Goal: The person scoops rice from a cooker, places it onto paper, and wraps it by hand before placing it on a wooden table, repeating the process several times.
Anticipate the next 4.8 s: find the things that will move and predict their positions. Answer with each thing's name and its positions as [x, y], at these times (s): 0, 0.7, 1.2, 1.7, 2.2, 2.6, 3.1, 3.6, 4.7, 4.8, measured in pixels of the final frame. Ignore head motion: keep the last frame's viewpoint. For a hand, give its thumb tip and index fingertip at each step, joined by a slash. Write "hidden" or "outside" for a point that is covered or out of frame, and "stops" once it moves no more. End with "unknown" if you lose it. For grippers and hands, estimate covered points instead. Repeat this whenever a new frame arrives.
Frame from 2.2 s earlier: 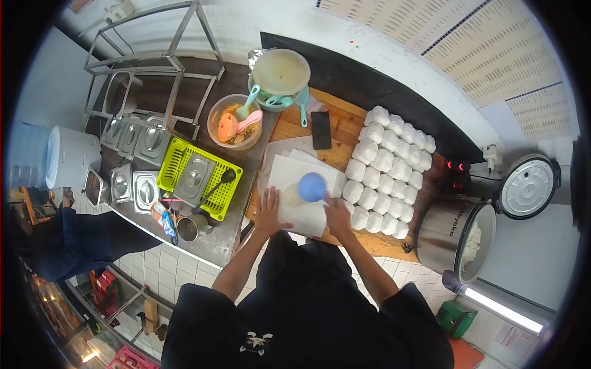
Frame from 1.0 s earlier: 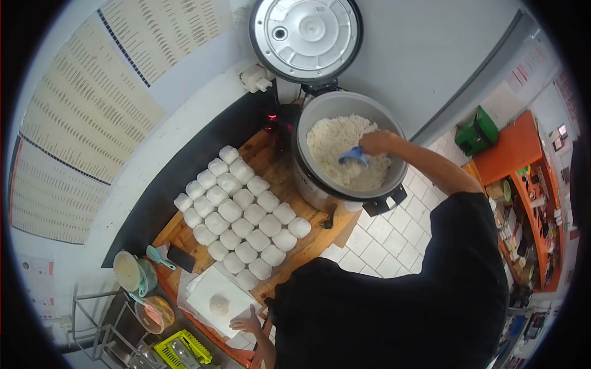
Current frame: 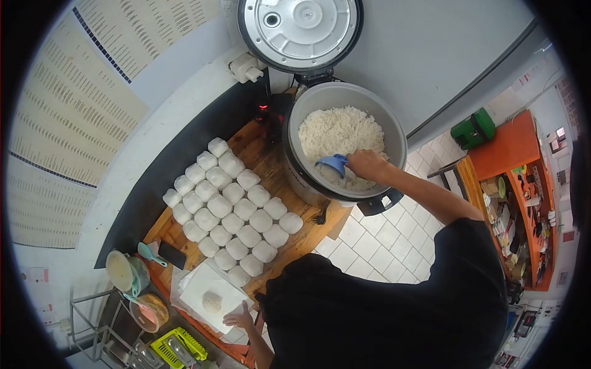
blue plastic rice scoop: [334, 164] [339, 162] [325, 193] stops
left hand: [243, 301]/[222, 317] [245, 301]/[224, 318] [234, 304]/[223, 318] [233, 316]/[222, 318] [191, 292]/[189, 287] [195, 277]/[193, 272] [197, 279]/[196, 277] [200, 278]/[197, 276] [196, 304]/[191, 293] [193, 302]/[190, 296]
right hand: [347, 167]/[354, 164] [355, 164]/[358, 173] [241, 269]/[248, 265] [208, 277]/[215, 277] [206, 284]/[212, 281] [210, 282]/[216, 279] [211, 285]/[217, 282] [202, 284]/[200, 276] [212, 285]/[217, 279] [211, 283]/[215, 272]

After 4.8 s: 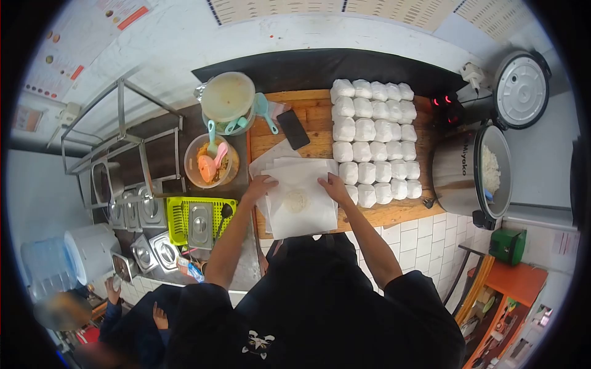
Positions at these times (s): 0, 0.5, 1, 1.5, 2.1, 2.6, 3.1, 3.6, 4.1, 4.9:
white paper wrap with rice portion: [296, 200] [297, 200] [300, 206] [298, 207] [296, 214] [298, 214] [297, 208] [302, 210] [299, 208] [297, 216]
left hand: [278, 187]/[272, 179] [280, 220]/[275, 220] [280, 208]/[270, 199] [282, 189]/[285, 182] [298, 242]/[301, 235] [291, 218]/[291, 215] [286, 213]/[284, 211] [284, 209]/[281, 208] [282, 210]/[280, 207] [282, 222]/[283, 215]
right hand: [317, 183]/[325, 177] [316, 196]/[326, 195] [315, 206]/[324, 194] [314, 182]/[308, 178] [308, 224]/[294, 212] [301, 226]/[302, 217] [306, 210]/[309, 205] [328, 219]/[321, 202] [312, 206]/[315, 203] [315, 218]/[311, 212]

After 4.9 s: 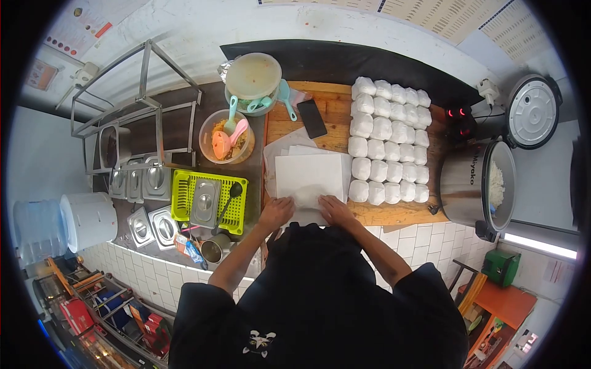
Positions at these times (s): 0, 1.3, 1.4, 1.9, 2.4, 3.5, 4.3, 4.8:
blue plastic rice scoop: hidden [491, 197] [491, 197] [491, 197] [491, 197] [486, 189] [463, 169] [311, 189]
white paper wrap with rice portion: [306, 205] [342, 180] [344, 170] [387, 177] [405, 158] [413, 134] stops
left hand: [291, 209]/[292, 202] [343, 179]/[338, 173] [361, 180]/[340, 162] [412, 196]/[409, 164] [421, 153]/[415, 158] [358, 196]/[352, 196] [308, 215]/[291, 190] [306, 217]/[286, 187]
right hand: [324, 208]/[321, 202] [353, 188]/[359, 178] [363, 176]/[368, 167] [411, 164]/[395, 158] [420, 166]/[424, 154] [487, 202]/[487, 199] [455, 192]/[450, 182] [329, 198]/[325, 182]

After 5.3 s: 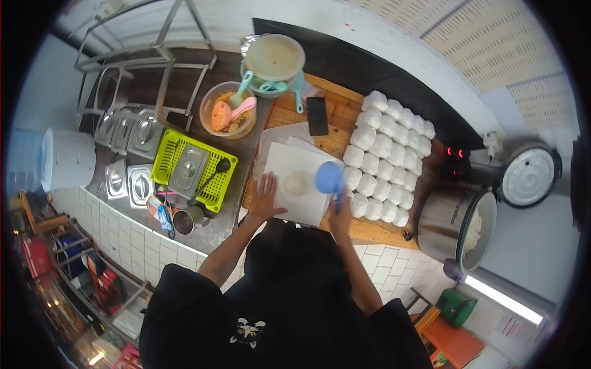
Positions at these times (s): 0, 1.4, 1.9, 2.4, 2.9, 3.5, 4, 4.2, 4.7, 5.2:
blue plastic rice scoop: [331, 180] [468, 249] [460, 244] [465, 248] [466, 232] [457, 221] [466, 246] [466, 246] hidden hidden
left hand: [285, 210]/[272, 177] [302, 213]/[273, 195] [300, 212]/[273, 195] unknown
right hand: [334, 201]/[345, 185] [471, 255]/[469, 252] [461, 251]/[460, 251] [467, 256]/[468, 255] [466, 241]/[465, 243] [456, 233]/[455, 234] [322, 181]/[328, 191] [317, 163]/[323, 170] [320, 166]/[326, 168] [320, 180]/[331, 179]

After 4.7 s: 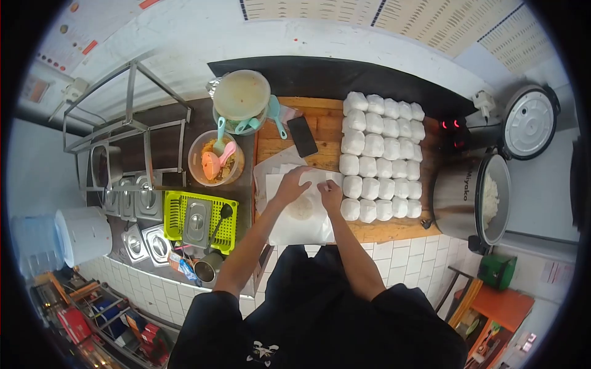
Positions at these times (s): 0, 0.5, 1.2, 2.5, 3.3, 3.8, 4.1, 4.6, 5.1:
white paper wrap with rice portion: [301, 208] [302, 207] [300, 214] [298, 222] [302, 219] [298, 216] [300, 215] [301, 219] [302, 220]
left hand: [311, 184]/[310, 169] [285, 189]/[279, 180] [282, 207]/[273, 195] [293, 252]/[296, 247] [296, 216]/[293, 214] [288, 217]/[284, 214] [287, 217]/[282, 214] [287, 221]/[286, 217] [285, 224]/[285, 220]
right hand: [318, 184]/[324, 184] [321, 199]/[332, 194] [319, 205]/[330, 197] [306, 246]/[304, 220] [318, 215]/[322, 206] [310, 215]/[313, 213] [315, 215]/[315, 210] [315, 218]/[316, 214] [320, 220]/[317, 215]

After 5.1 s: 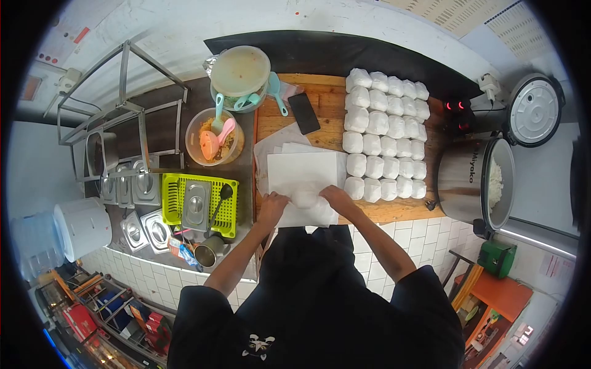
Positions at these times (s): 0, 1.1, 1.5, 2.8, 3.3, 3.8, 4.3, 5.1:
blue plastic rice scoop: hidden hidden hidden [482, 182] [482, 182] [482, 182] [476, 179] [438, 182]
white paper wrap with rice portion: [305, 199] [306, 208] [334, 184] [430, 153] [420, 126] stops
left hand: [287, 204]/[287, 200] [298, 207]/[302, 197] [328, 180]/[324, 171] [423, 144]/[418, 148] [362, 180]/[356, 182] [375, 180]/[368, 180] [368, 193]/[362, 192] [309, 208]/[296, 187]
right hand: [324, 199]/[320, 194] [317, 208]/[316, 200] [346, 191]/[350, 180] [437, 155]/[437, 148] [424, 125]/[429, 121] [488, 188]/[490, 186] [478, 193]/[480, 188] [438, 203]/[434, 193]

